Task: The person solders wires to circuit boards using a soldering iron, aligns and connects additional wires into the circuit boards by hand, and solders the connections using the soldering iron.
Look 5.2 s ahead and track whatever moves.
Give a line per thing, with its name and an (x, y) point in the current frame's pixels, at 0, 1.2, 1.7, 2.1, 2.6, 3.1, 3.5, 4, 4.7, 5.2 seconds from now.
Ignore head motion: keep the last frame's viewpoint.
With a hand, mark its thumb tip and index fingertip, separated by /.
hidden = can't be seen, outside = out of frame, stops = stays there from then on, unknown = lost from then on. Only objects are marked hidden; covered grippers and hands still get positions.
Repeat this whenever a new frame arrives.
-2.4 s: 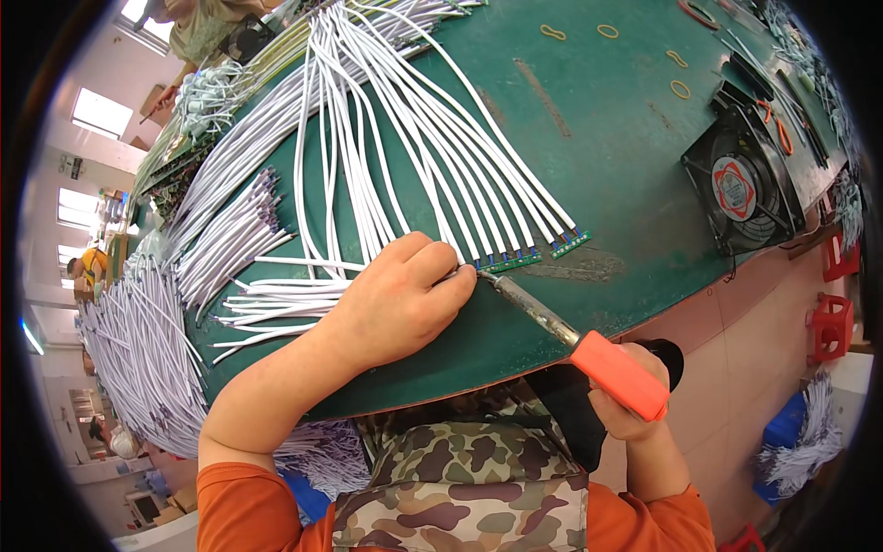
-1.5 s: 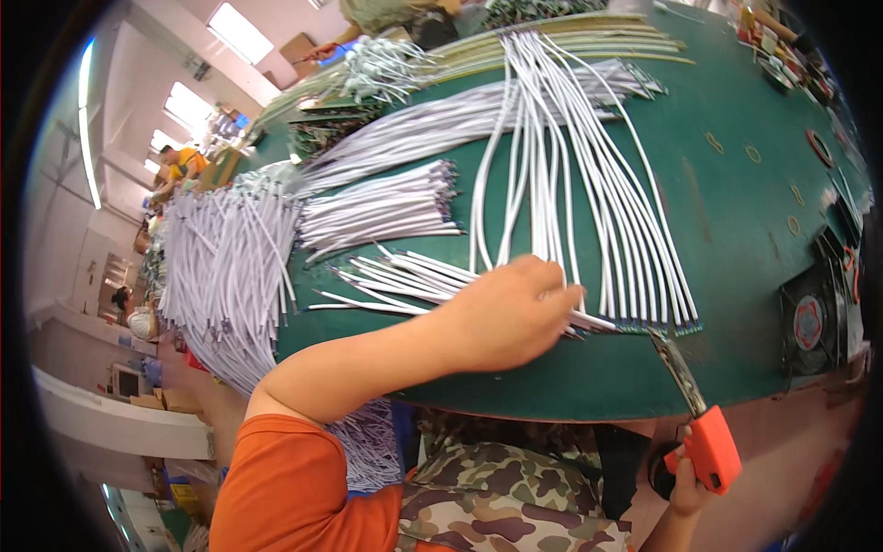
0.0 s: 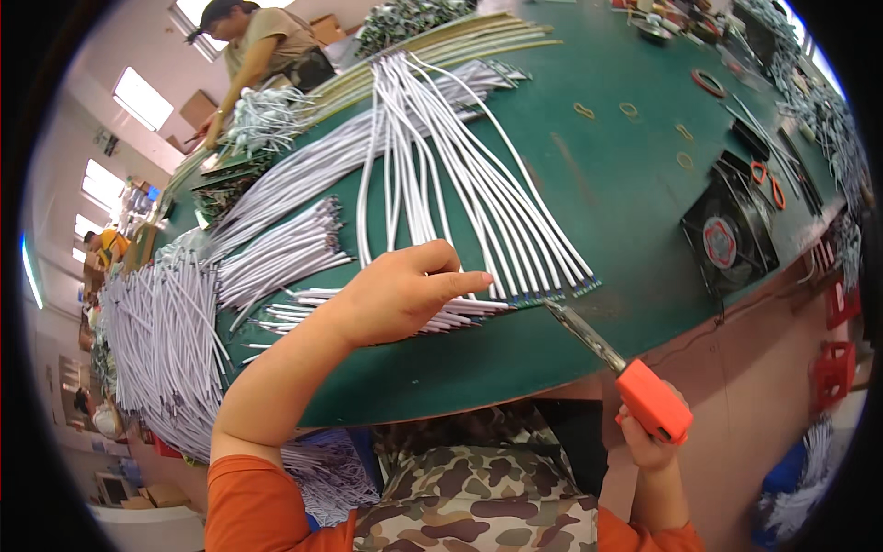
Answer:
soldering iron with orange handle: (633, 378) (624, 379) (617, 375) (612, 378) (609, 383) (622, 380) (648, 374) (647, 367) (633, 383) (635, 383)
short white wire: hidden hidden hidden hidden hidden hidden hidden hidden (438, 279) (384, 295)
left hand: (440, 291)/(492, 283) (489, 317)/(518, 308) stops
right hand: (622, 420)/(630, 403) (613, 413)/(621, 399) (609, 409)/(614, 393) (603, 416)/(617, 384) (608, 409)/(616, 388) (617, 411)/(622, 403) (637, 412)/(640, 396) (640, 404)/(648, 376) (619, 423)/(632, 396) (620, 425)/(638, 393)

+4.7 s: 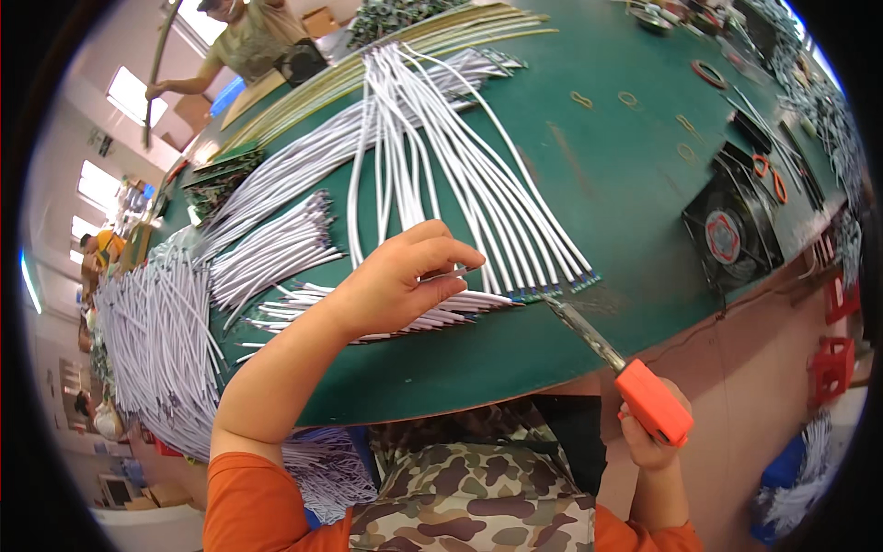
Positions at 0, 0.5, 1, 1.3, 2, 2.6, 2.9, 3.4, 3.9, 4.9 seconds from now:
soldering iron with orange handle: (633, 379) (635, 379) (626, 377) (623, 374) (616, 376) (617, 378) (624, 377) (647, 376) (639, 370) (639, 378)
short white wire: (430, 275) (375, 292) (381, 287) (383, 284) (387, 282) (391, 281) hidden hidden hidden hidden
left hand: (457, 287)/(480, 266) (500, 308)/(517, 293) (499, 309)/(523, 302) (497, 308)/(523, 303) unknown
right hand: (618, 421)/(632, 393) (620, 423)/(639, 390) (613, 417)/(631, 383) (610, 414)/(631, 378) (613, 406)/(623, 384) (615, 410)/(628, 384) (619, 408)/(631, 393) (637, 416)/(643, 399) (626, 412)/(644, 380) (622, 421)/(644, 386)

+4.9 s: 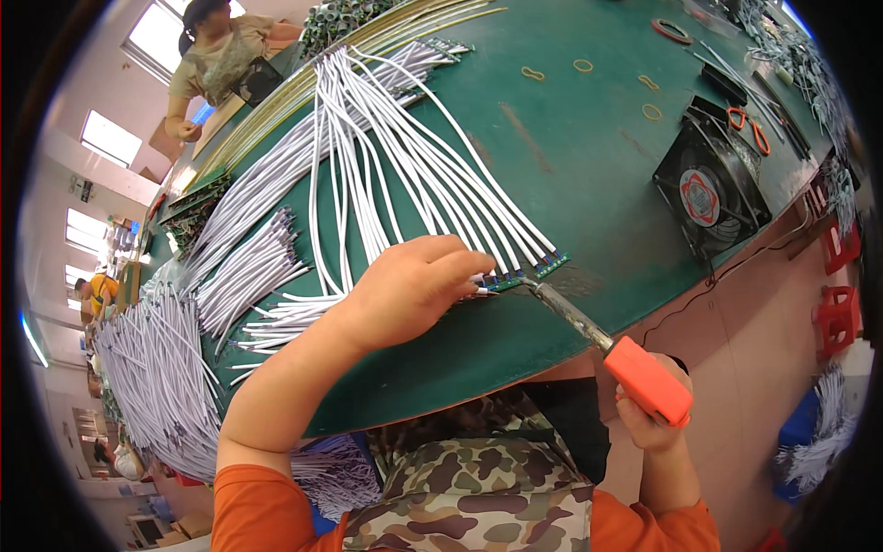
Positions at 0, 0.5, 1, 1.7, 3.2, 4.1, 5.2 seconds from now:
soldering iron with orange handle: (625, 357) (618, 356) (610, 355) (605, 354) (603, 359) (649, 348) (640, 357)
short white wire: (331, 298) (373, 262) (373, 279) (374, 285) (374, 289) hidden hidden
left hand: (467, 290)/(483, 270) (479, 298)/(500, 289) (481, 300)/(498, 289) (478, 303)/(500, 289) (476, 305)/(501, 287) (393, 312)/(390, 277) (407, 265)/(431, 242)
right hand: (613, 404)/(631, 366) (607, 402)/(627, 362) (601, 401)/(619, 357) (603, 393)/(618, 360) (604, 394)/(615, 368) (640, 390)/(642, 374) (627, 399)/(632, 387)

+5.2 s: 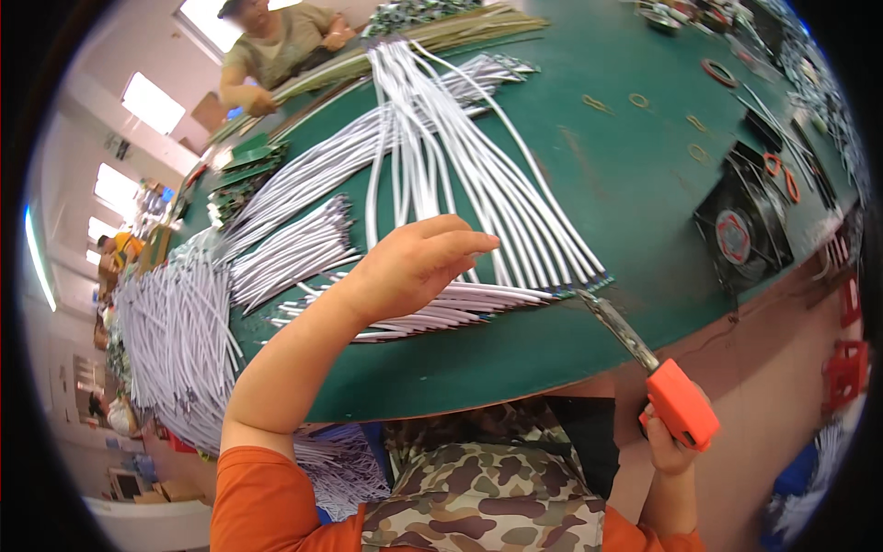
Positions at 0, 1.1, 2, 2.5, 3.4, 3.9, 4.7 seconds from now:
soldering iron with orange handle: (665, 379) (646, 375) (640, 378) (667, 371) (661, 374) (691, 379) (718, 364)
short white wire: (338, 276) (448, 270) (446, 270) (432, 272) (441, 276) (432, 278) (432, 278)
left hand: (467, 265)/(495, 246) (532, 307)/(558, 298) (535, 309)/(557, 297) (540, 313)/(560, 297) (533, 311)/(554, 298) (380, 99)/(367, 86) (496, 41)/(474, 11)
right hand: (649, 417)/(654, 408) (630, 415)/(658, 379) (626, 416)/(648, 381) (648, 411)/(656, 395) (641, 418)/(668, 380) (673, 414)/(679, 400) (696, 391)/(705, 371)

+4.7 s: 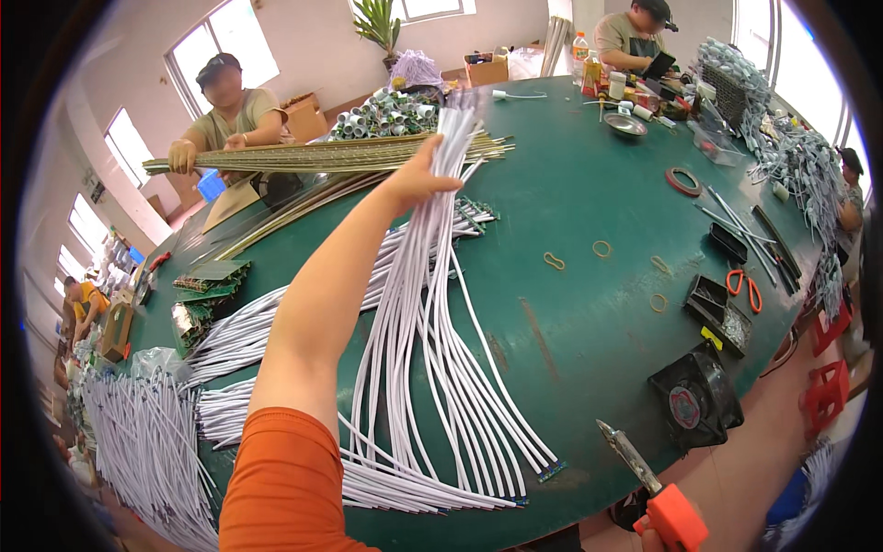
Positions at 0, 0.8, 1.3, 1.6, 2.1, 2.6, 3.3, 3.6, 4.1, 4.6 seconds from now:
soldering iron with orange handle: (665, 501) (663, 528) (644, 510) (661, 529) (634, 546) (631, 546) (640, 527) (657, 518) (634, 522) (637, 525)
bundle of long white wires with circuit boards: (428, 317) (434, 303) (429, 314) (436, 356) stops
left hand: (458, 182)/(437, 139) (440, 183)/(413, 176) (477, 231)/(472, 186) (430, 232)/(422, 199) (302, 467)/(303, 441) (490, 508)/(501, 495) (495, 499)/(484, 497) (440, 486)/(439, 476) (303, 410)/(299, 401) (327, 431)/(346, 421)
right hand: (644, 524)/(653, 508) (647, 547)/(664, 522) (626, 537)/(662, 511) (640, 551)/(650, 539) outside outside outside/(625, 541) (636, 550)/(644, 532) outside/(625, 532) outside/(622, 544)

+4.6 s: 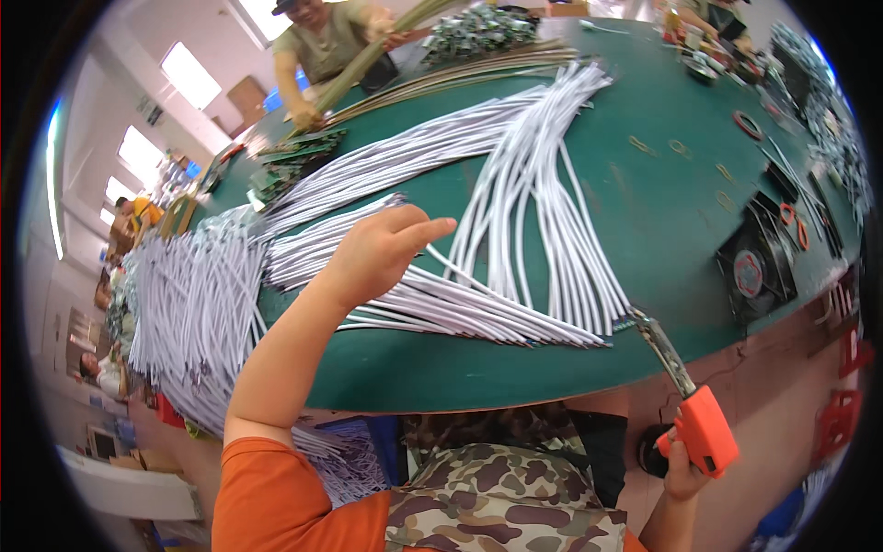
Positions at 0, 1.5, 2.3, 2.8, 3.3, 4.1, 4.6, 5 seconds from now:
soldering iron with orange handle: (697, 406) (665, 412) (658, 410) (658, 408) (662, 408) (656, 406) (669, 408) (671, 408)
short white wire: (379, 207) (487, 288) stops
left hand: (419, 242)/(445, 225) (573, 333)/(599, 327) stops
right hand: (672, 444)/(679, 428) (646, 449)/(667, 417) (651, 436)/(655, 428) (651, 437)/(670, 408) (657, 435)/(660, 427) (647, 443)/(671, 407) (662, 436)/(669, 424) (664, 437)/(669, 428)

